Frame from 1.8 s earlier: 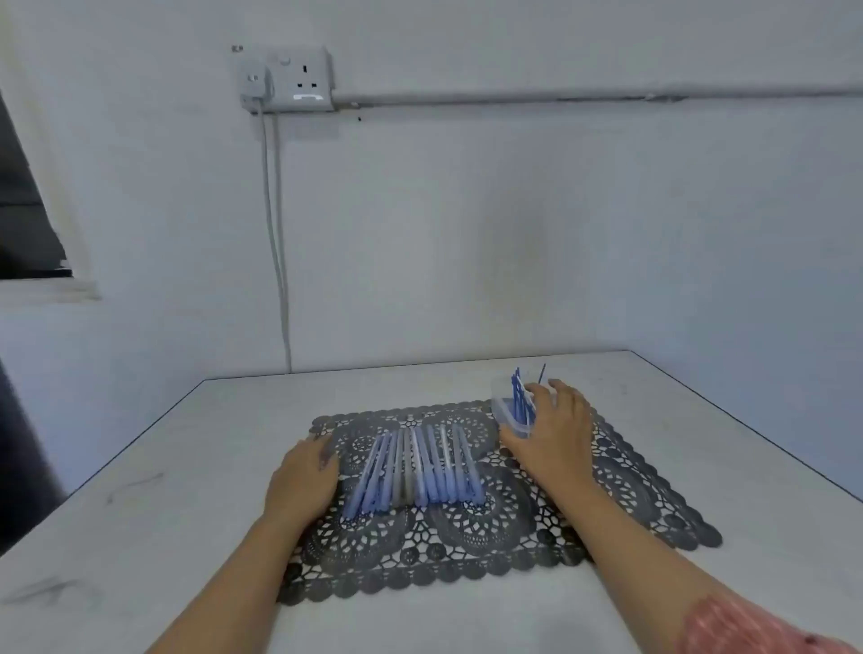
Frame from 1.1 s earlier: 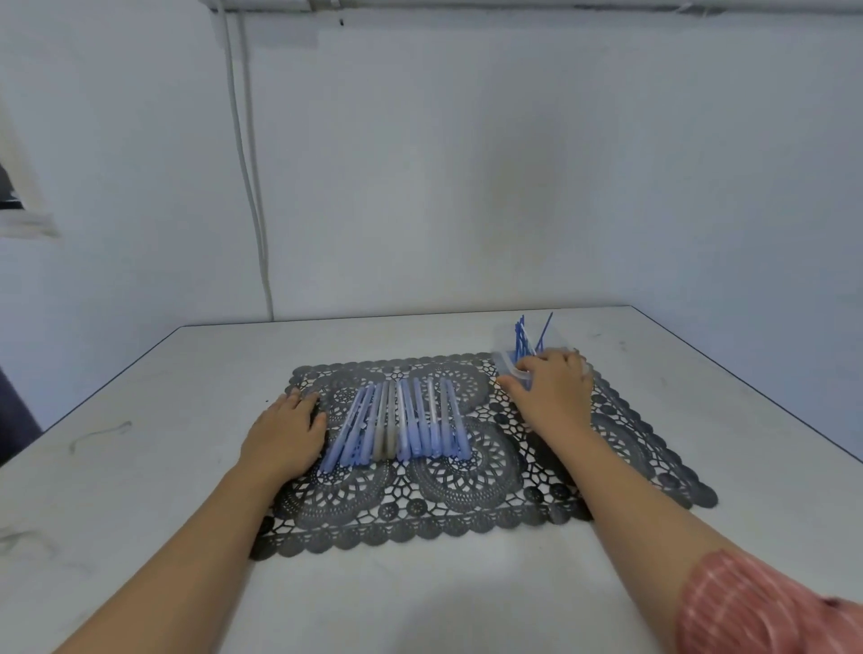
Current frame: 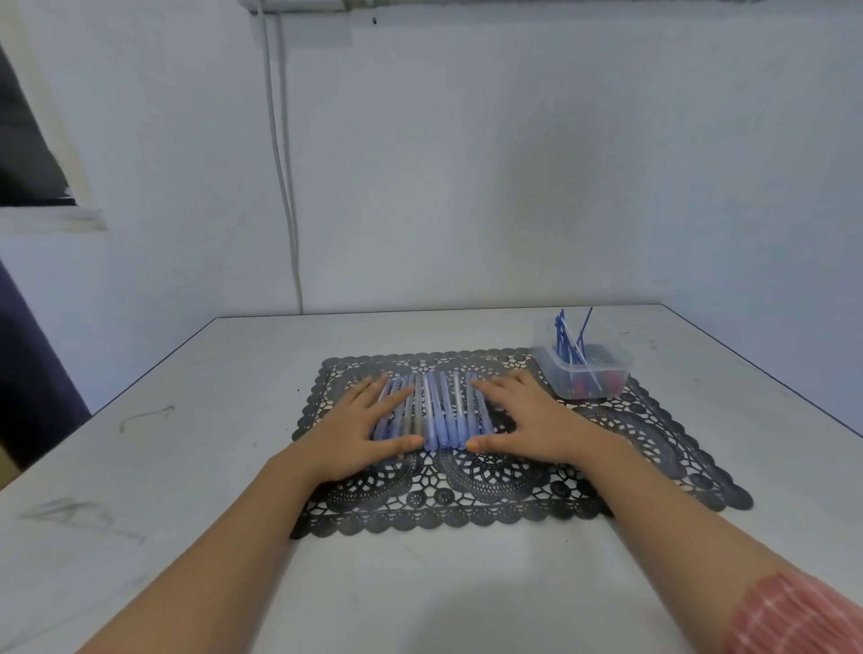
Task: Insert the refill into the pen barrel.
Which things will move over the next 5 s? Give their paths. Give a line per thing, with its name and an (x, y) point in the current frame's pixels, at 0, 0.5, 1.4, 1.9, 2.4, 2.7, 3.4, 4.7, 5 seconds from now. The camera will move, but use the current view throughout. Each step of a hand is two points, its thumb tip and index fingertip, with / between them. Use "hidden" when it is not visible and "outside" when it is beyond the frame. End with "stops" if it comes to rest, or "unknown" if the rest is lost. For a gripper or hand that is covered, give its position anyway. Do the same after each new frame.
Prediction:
translucent blue pen barrel: (481, 409) (481, 409) (504, 403) (491, 364) (444, 372) (428, 378) (431, 392) (419, 384) (417, 382)
small blue pen end cap: hidden hidden (488, 383) (510, 315) (491, 358) (478, 373) (483, 383) (470, 380) (474, 375)
left hand: (417, 440)/(415, 382) (431, 443)/(424, 386) (364, 400)/(368, 381) (429, 390)/(431, 369) (427, 385)/(428, 375) (422, 378)/(414, 379) (432, 393)/(433, 389) (417, 383)/(412, 380) (416, 381)/(405, 380)
right hand: (465, 443)/(469, 372) (470, 435)/(471, 387) (507, 405)/(496, 391) (481, 374)/(510, 292) (472, 366)/(478, 357) (473, 376)/(463, 364) (471, 390)/(468, 374) (474, 385)/(459, 369) (482, 379)/(466, 369)

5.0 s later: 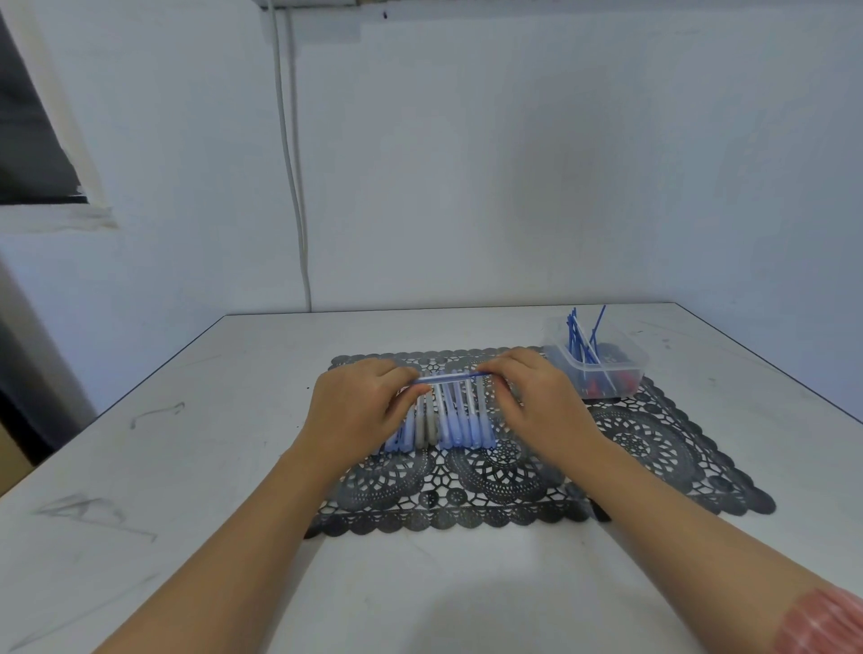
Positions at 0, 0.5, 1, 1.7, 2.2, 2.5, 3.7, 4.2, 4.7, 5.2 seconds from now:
translucent blue pen barrel: (429, 380) (428, 383) (428, 380) (418, 377) (417, 379) (418, 381) (421, 391) (414, 387) stops
small blue pen end cap: (487, 373) (477, 380) (478, 376) (506, 378) (500, 414) (500, 413) hidden (506, 414) stops
thin blue pen refill: hidden hidden hidden (459, 370) (462, 372) (463, 375) (459, 391) (474, 379) (518, 357) (544, 376)
left hand: (428, 379)/(417, 378) (429, 382)/(419, 378) (428, 378)/(421, 378) (414, 377)/(408, 378) (417, 377)/(410, 379) (417, 380)/(409, 382) (422, 388)/(414, 392) (416, 385)/(409, 386) (407, 388)/(404, 384) (406, 387)/(404, 382)
right hand: (494, 377)/(479, 368) (486, 387)/(472, 375) (488, 379)/(473, 368) (502, 373)/(500, 375) (498, 411)/(490, 408) (496, 413)/(484, 401) (483, 400)/(474, 385) (528, 392)/(501, 375) (555, 371)/(530, 361) (560, 367)/(538, 370)

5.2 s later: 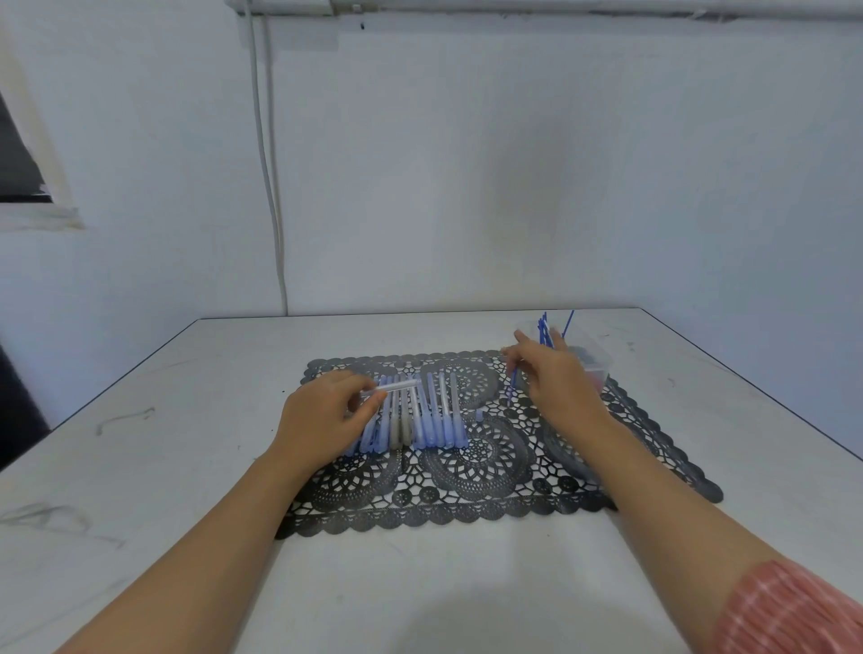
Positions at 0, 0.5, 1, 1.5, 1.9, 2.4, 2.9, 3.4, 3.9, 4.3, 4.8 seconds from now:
translucent blue pen barrel: (386, 387) (384, 387) (385, 387) (386, 388) (382, 389) (365, 386) (367, 390) (376, 385) (375, 386) (379, 388) (381, 391)
thin blue pen refill: (514, 378) (526, 419) (523, 416) (518, 400) (534, 396) (544, 405) stops
thin blue pen refill: hidden hidden hidden hidden hidden hidden hidden hidden (545, 337) (517, 291) (469, 346)
left hand: (380, 388)/(379, 384) (379, 389)/(378, 386) (380, 389)/(379, 384) (382, 390)/(378, 386) (379, 392)/(377, 387) (361, 390)/(355, 397) (366, 392)/(359, 402) (371, 389)/(365, 397) (370, 392)/(364, 401) (374, 392)/(366, 400) (376, 394)/(370, 399)
right hand: (529, 369)/(508, 372) (524, 396)/(511, 406) (518, 373)/(499, 374) (544, 408)/(540, 414) (564, 395)/(552, 382) (541, 354)/(544, 375) (557, 340)/(564, 338) (552, 354)/(556, 347) (558, 336)/(557, 337) (522, 301)/(513, 286) (470, 375)/(453, 356)

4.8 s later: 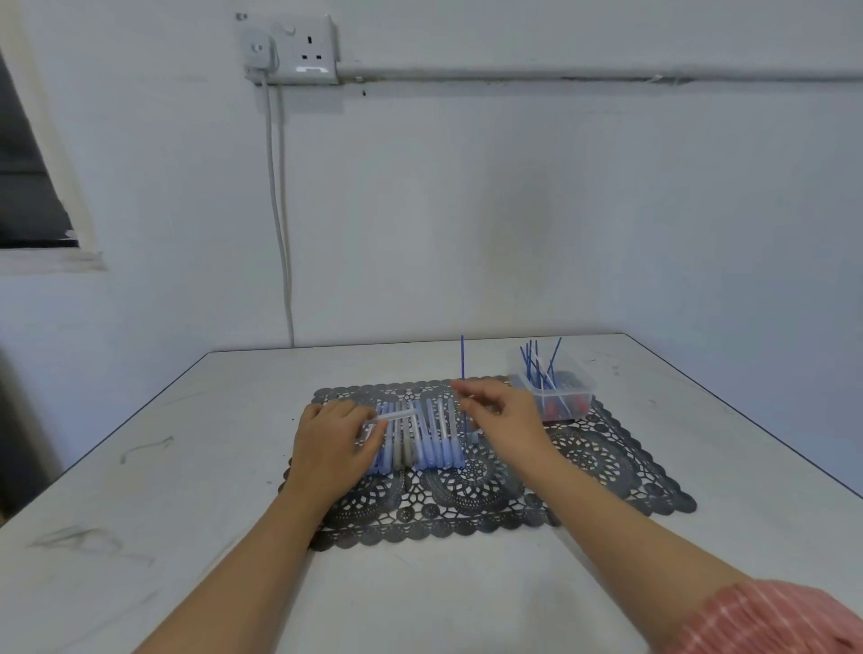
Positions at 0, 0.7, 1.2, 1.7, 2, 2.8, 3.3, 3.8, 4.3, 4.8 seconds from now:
translucent blue pen barrel: (384, 417) (388, 410) (391, 408) (397, 410) (399, 412) (402, 413) stops
thin blue pen refill: (462, 373) (440, 406) (425, 404) (429, 407) (432, 409) (436, 411) (427, 415) stops
left hand: (381, 419)/(375, 424) (384, 412)/(378, 416) (387, 411)/(381, 415) (392, 415)/(387, 417) (395, 417)/(391, 419) (399, 416)/(395, 416) stops
right hand: (465, 400)/(449, 383) (488, 428)/(445, 390) (489, 437)/(430, 389) (491, 444)/(435, 397) (482, 424)/(437, 393) (458, 406)/(459, 400) (471, 427)/(446, 402) (452, 405)/(464, 406) (452, 415)/(451, 413) (451, 415)/(449, 408)

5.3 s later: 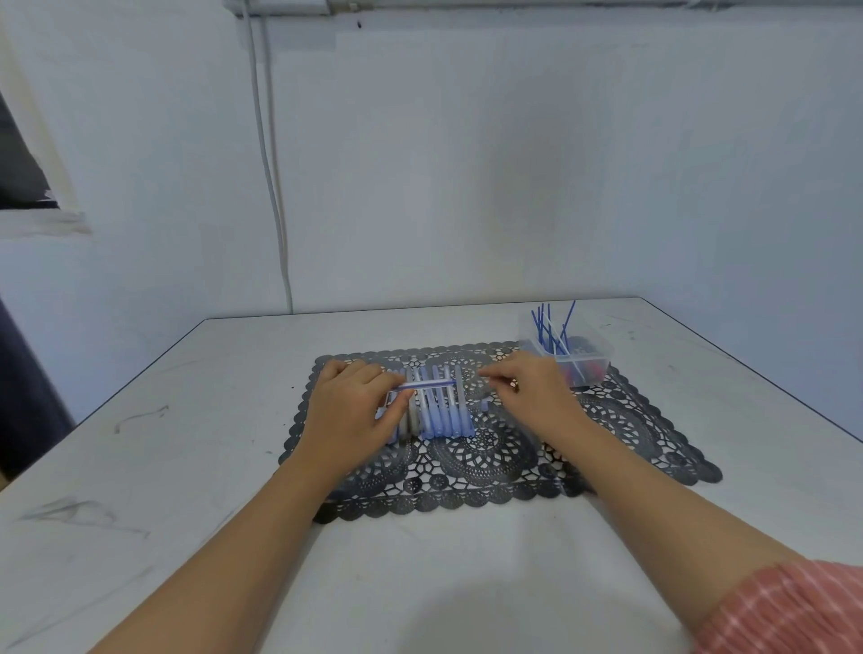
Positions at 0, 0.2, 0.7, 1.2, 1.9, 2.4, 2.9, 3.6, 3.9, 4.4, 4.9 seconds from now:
translucent blue pen barrel: (411, 384) (410, 384) (413, 386) (412, 384) (415, 384) (417, 383) (418, 380) (421, 382) (422, 384) (423, 383) (357, 356)
small blue pen end cap: (484, 403) (484, 403) (482, 380) (459, 381) (460, 382) (465, 379) (460, 376) (462, 380) (462, 382) (464, 382) (399, 323)
left hand: (409, 387)/(405, 386) (409, 389)/(405, 387) (411, 389)/(405, 389) (410, 387)/(405, 387) (414, 389)/(410, 387) (414, 387)/(412, 385) (417, 386)/(411, 383) (418, 388)/(416, 383) (419, 387)/(416, 382) (416, 386)/(414, 373) (355, 361)/(355, 350)
right hand: (491, 376)/(477, 364) (477, 396)/(469, 382) (482, 385)/(470, 373) (462, 383)/(452, 368) (462, 381)/(452, 366) (462, 368)/(460, 393) (459, 371)/(457, 373) (460, 370)/(467, 389) (463, 369)/(472, 391) (459, 371)/(478, 400) (463, 374)/(460, 373)

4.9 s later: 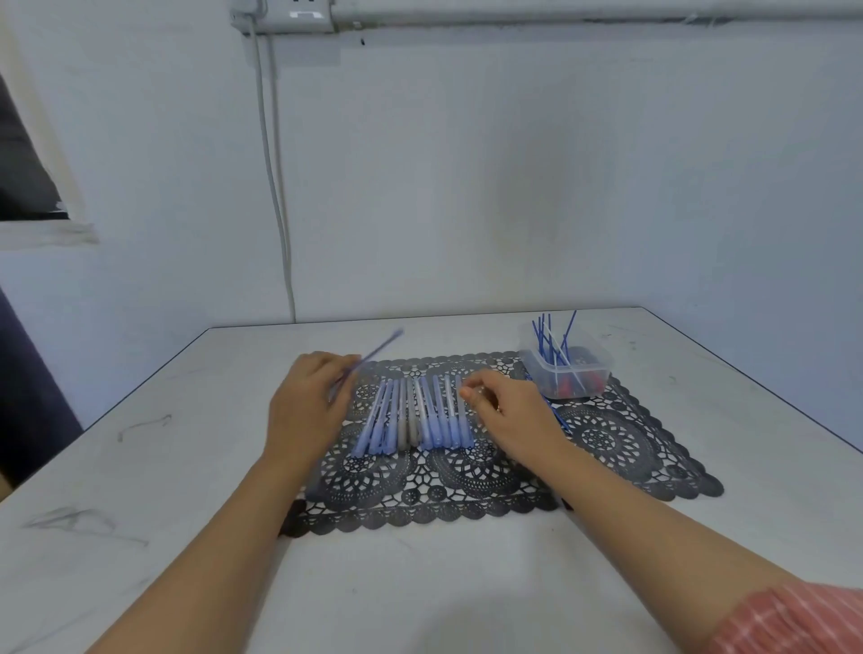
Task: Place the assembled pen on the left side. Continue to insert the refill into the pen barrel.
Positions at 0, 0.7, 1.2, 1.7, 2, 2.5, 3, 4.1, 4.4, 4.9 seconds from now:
translucent blue pen barrel: (356, 367) (301, 398) (301, 395) (299, 394) (292, 406) stops
small blue pen end cap: (398, 333) (316, 375) (310, 374) stops
translucent pen with blue cap: (461, 411) (459, 407) (468, 406) (477, 394) (425, 379) (414, 375) (417, 402) stops
left hand: (354, 371)/(355, 359) (295, 405)/(294, 401) (295, 403)/(293, 415) (304, 390)/(289, 379) (399, 383)/(403, 375) (412, 387)/(423, 377) (427, 399)/(420, 400) (415, 391)/(387, 423) stops
right hand: (462, 385)/(459, 384) (467, 415)/(453, 414) (473, 422)/(468, 425) (477, 399)/(470, 375) (439, 403)/(430, 378) (435, 406)/(440, 353) (458, 378)/(459, 386) (468, 373)/(462, 391) (467, 383)/(460, 393) (461, 387)/(453, 395)

